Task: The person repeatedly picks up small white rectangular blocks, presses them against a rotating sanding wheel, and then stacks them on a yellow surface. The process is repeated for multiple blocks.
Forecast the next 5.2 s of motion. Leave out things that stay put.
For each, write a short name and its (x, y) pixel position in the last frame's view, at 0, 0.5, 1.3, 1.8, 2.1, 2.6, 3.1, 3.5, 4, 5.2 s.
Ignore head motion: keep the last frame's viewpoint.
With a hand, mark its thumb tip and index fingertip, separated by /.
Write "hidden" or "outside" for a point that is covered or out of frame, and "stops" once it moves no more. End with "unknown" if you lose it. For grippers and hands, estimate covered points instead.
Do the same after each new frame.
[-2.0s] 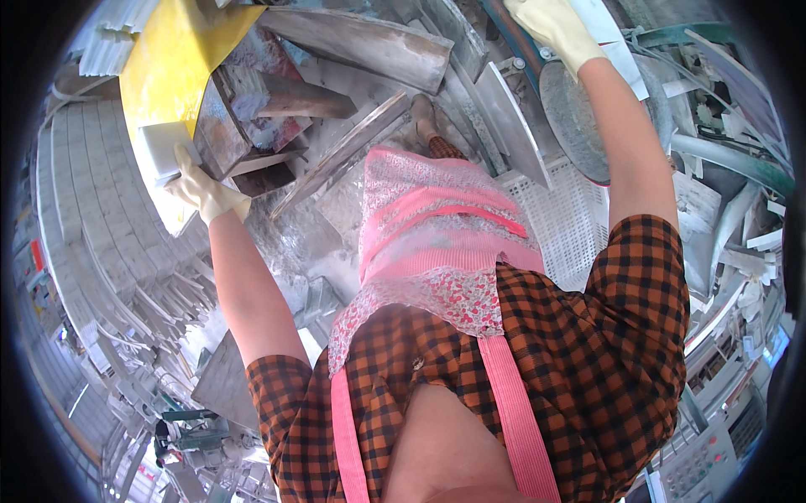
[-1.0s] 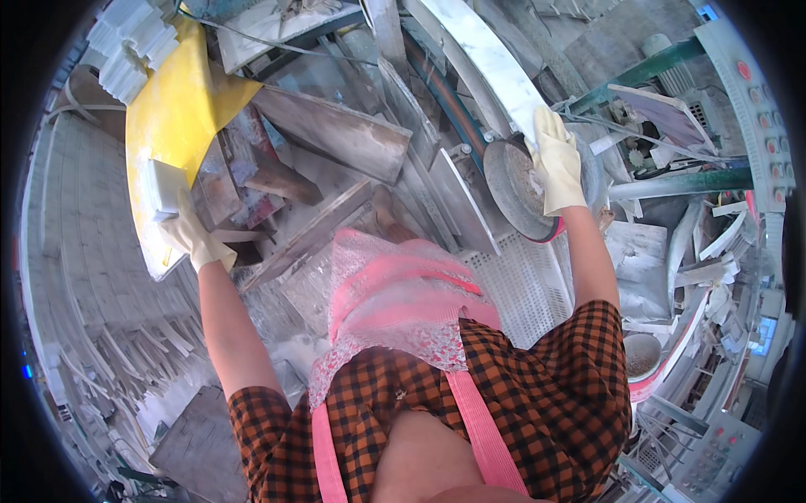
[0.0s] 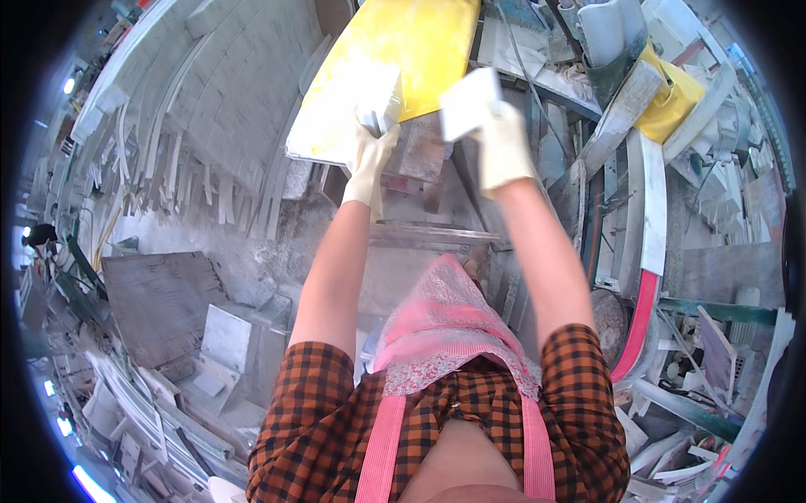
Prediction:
small white stone block: (470, 103) (397, 99) hidden hidden hidden hidden hidden hidden hidden hidden
small white stone block: hidden hidden (642, 261) (648, 245) (650, 227) (589, 125) (427, 95) (409, 98) hidden hidden
left hand: (402, 124)/(360, 109) (402, 130)/(355, 104) (385, 122)/(343, 106) (383, 123)/(339, 106) (391, 129)/(362, 114) (411, 130)/(362, 120) (410, 147)/(360, 103) (413, 135)/(348, 112) (396, 118)/(341, 112) (380, 127)/(323, 109)
right hand: (490, 102)/(476, 105) (372, 108)/(394, 108) (632, 280)/(651, 254) (638, 250)/(655, 230) (647, 240)/(658, 215) (598, 122)/(587, 118) (398, 96)/(413, 94) (382, 109)/(407, 86) (618, 204)/(619, 195) (628, 182)/(643, 172)

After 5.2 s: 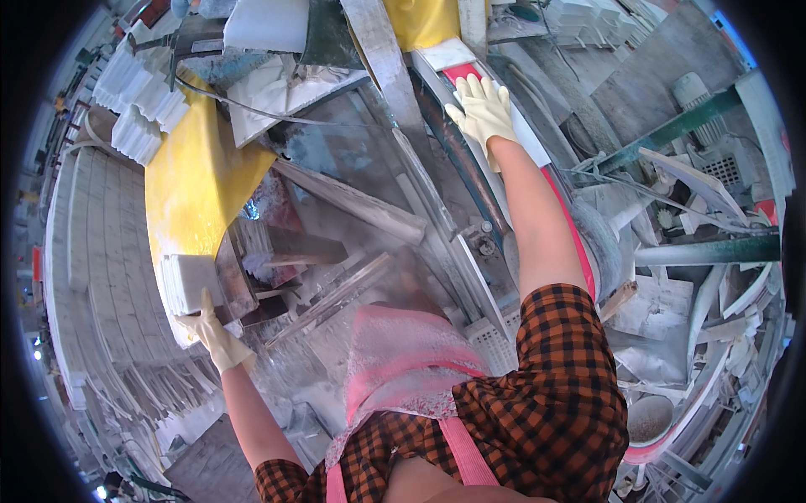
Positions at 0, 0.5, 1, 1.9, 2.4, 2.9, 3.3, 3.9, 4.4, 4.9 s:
stack of white stone blocks: (190, 282) (192, 275) (192, 272) (193, 263) (187, 284) (199, 272) (205, 266) (189, 280) (175, 304) (96, 171)
small white stone block: (525, 151) (538, 179) (537, 160) (447, 77) (231, 241) (224, 255) hidden hidden hidden hidden
left hand: (206, 288)/(175, 300) (208, 277)/(176, 291) (212, 274)/(177, 287) (223, 264)/(199, 288) (155, 306)/(167, 283) (181, 273)/(180, 272) (222, 265)/(177, 268) (198, 275)/(179, 275) (167, 309)/(185, 293) (90, 178)/(104, 169)
right hand: (450, 108)/(461, 80) (527, 177)/(519, 134) (531, 184)/(546, 152) (432, 105)/(444, 85) (205, 266)/(225, 236) (204, 294)/(216, 239) (222, 315)/(226, 281) (215, 327)/(212, 270) (199, 227)/(190, 199) (215, 227)/(202, 201)

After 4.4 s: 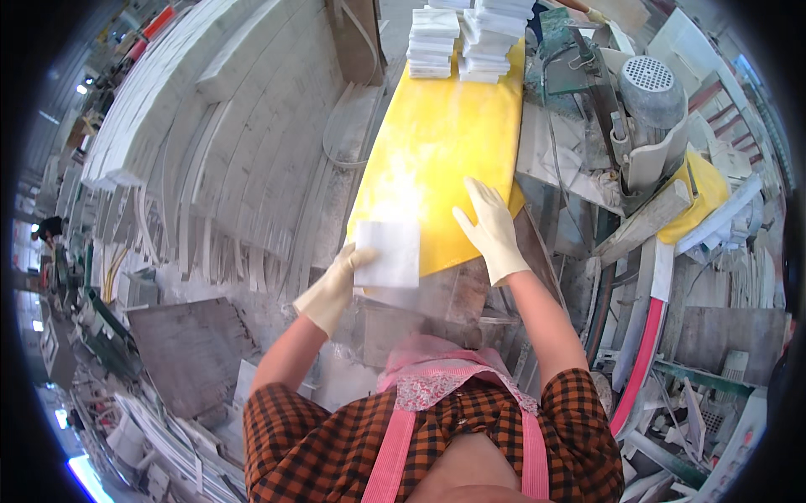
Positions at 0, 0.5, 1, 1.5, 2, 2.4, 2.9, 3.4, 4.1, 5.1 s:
stack of white stone blocks: (387, 254) (406, 37) outside outside outside outside stops
left hand: (375, 252)/(384, 241) (384, 32)/(394, 40) outside outside/(416, 5) outside/(411, 4) outside (405, 213)/(399, 210) (486, 252)/(484, 245) (483, 245)/(474, 247) (480, 245)/(484, 217)
right hand: (459, 210)/(469, 178) (456, 213)/(464, 182) (454, 218)/(463, 188) (455, 215)/(462, 184) (454, 214)/(462, 184) (453, 213)/(463, 183) (481, 206)/(483, 190) (597, 338)/(602, 340) (593, 334)/(596, 340) (594, 340)/(596, 345)

